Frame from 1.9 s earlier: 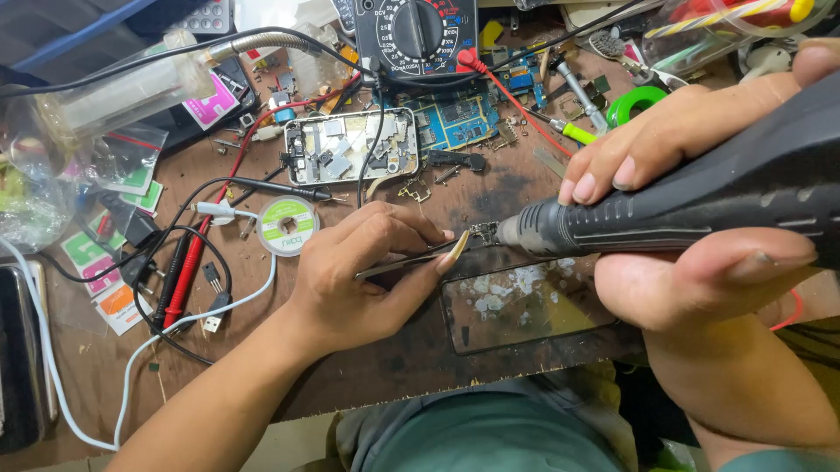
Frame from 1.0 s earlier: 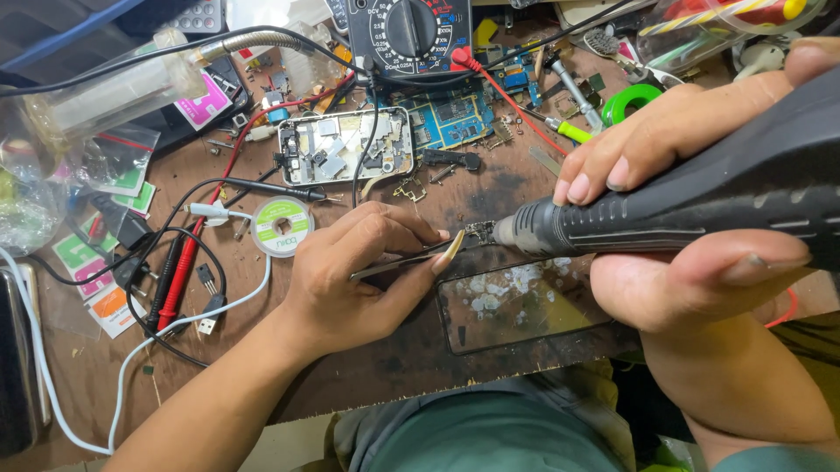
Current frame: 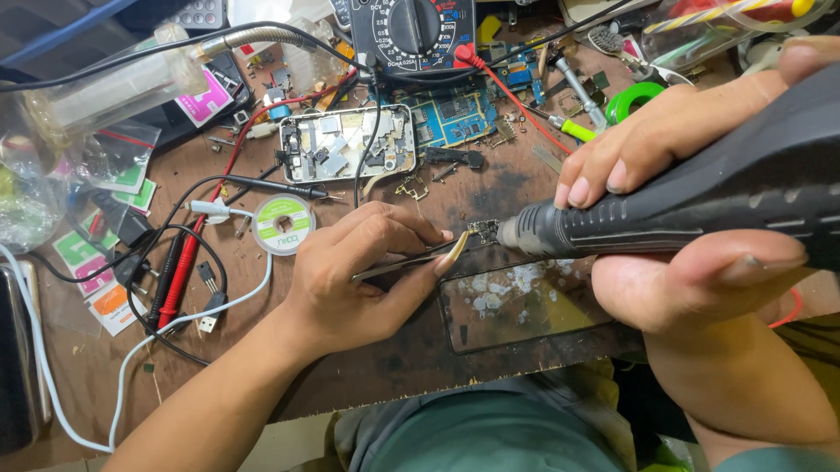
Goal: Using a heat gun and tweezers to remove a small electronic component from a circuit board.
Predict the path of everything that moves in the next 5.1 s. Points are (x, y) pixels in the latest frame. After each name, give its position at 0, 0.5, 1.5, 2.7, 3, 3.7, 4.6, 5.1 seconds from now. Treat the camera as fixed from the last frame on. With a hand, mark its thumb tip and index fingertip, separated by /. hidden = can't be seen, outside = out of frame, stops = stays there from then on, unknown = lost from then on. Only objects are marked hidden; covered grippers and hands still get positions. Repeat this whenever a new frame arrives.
right hand: (746, 256)/(684, 106) (759, 257)/(681, 98) (763, 257)/(688, 92) (759, 261)/(668, 112) (782, 240)/(668, 108) (786, 236)/(679, 98) (803, 235)/(664, 150) (765, 220)/(665, 125)

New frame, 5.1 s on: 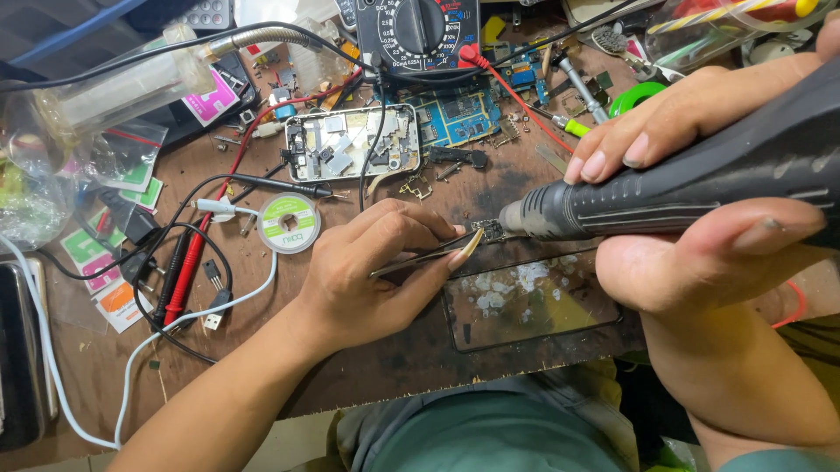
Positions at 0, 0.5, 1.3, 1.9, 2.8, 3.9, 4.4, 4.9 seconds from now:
right hand: (772, 211)/(671, 121) (785, 211)/(655, 131) (776, 216)/(657, 131) (772, 215)/(679, 106) (766, 211)/(665, 105) (767, 210)/(670, 105) (780, 212)/(658, 127) (764, 205)/(666, 115)

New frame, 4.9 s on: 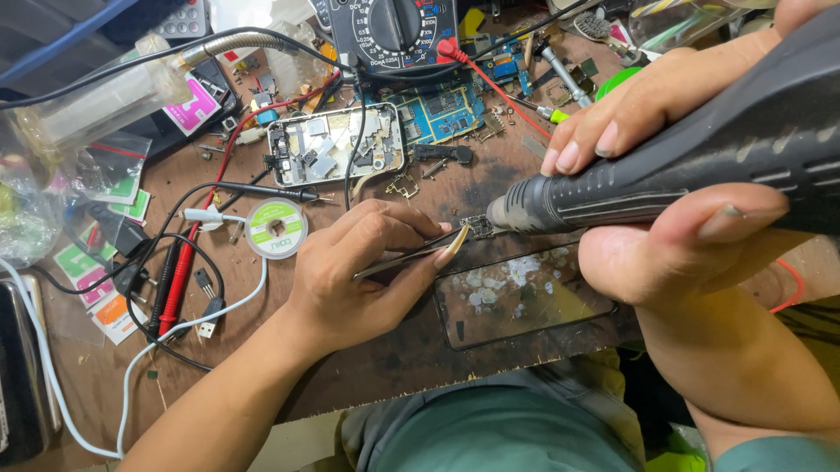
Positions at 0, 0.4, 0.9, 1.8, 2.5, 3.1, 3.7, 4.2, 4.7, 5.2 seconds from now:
right hand: (726, 196)/(640, 103) (733, 198)/(632, 118) (741, 211)/(628, 121) (754, 214)/(632, 106) (741, 215)/(630, 110) (736, 215)/(637, 111) (753, 220)/(634, 105) (758, 216)/(632, 108) (758, 215)/(639, 100) (754, 215)/(637, 101)

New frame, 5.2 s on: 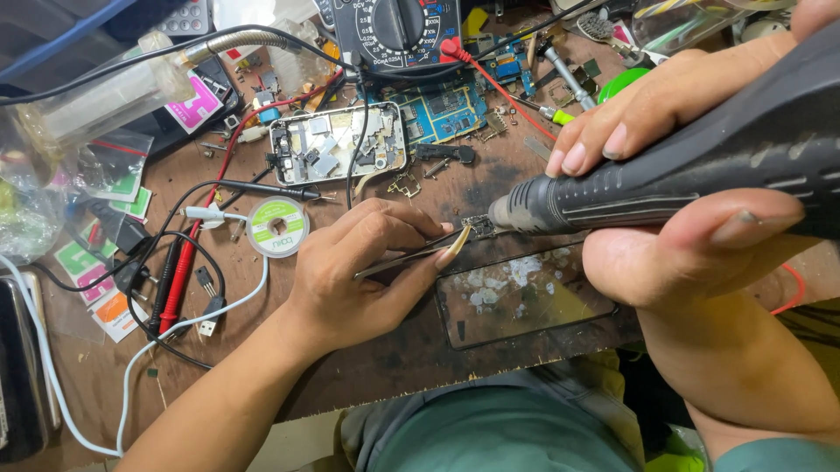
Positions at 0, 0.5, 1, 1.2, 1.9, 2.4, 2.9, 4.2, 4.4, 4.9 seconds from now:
right hand: (760, 216)/(641, 101) (760, 220)/(653, 83) (764, 225)/(690, 47) (769, 220)/(653, 83) (778, 228)/(652, 92) (760, 225)/(661, 82) (764, 224)/(651, 92) (764, 215)/(712, 32) (755, 220)/(658, 80) (764, 220)/(663, 73)

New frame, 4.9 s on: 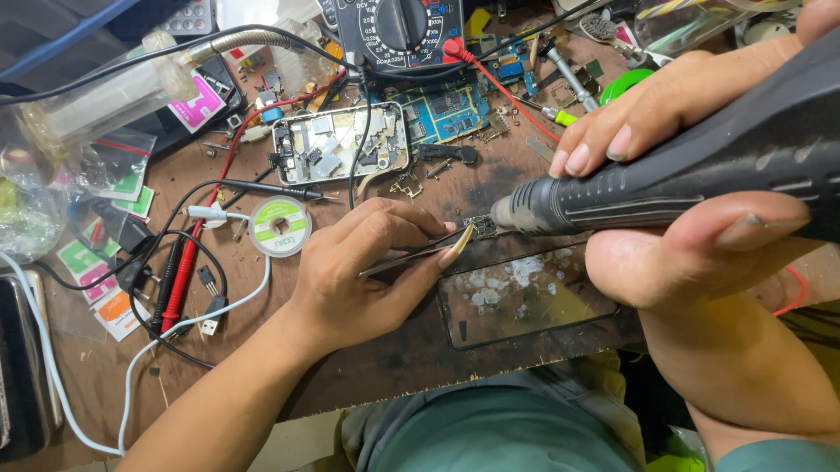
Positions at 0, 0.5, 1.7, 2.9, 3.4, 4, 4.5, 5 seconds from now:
right hand: (769, 220)/(666, 74) (771, 227)/(707, 31) (773, 224)/(664, 76) (760, 229)/(658, 94) (747, 238)/(646, 111) (751, 234)/(628, 140) (739, 233)/(643, 115) (747, 233)/(657, 99)

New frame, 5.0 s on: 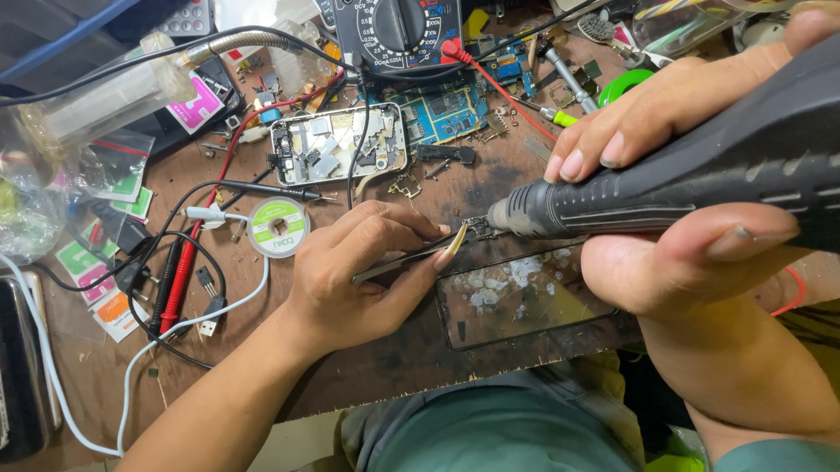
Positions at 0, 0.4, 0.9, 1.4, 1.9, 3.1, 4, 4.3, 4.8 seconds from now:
right hand: (742, 234)/(654, 99) (746, 234)/(664, 90) (734, 234)/(639, 125) (738, 238)/(656, 96) (768, 229)/(639, 122) (738, 234)/(637, 120) (742, 230)/(646, 104) (746, 234)/(656, 98) (746, 238)/(663, 86)

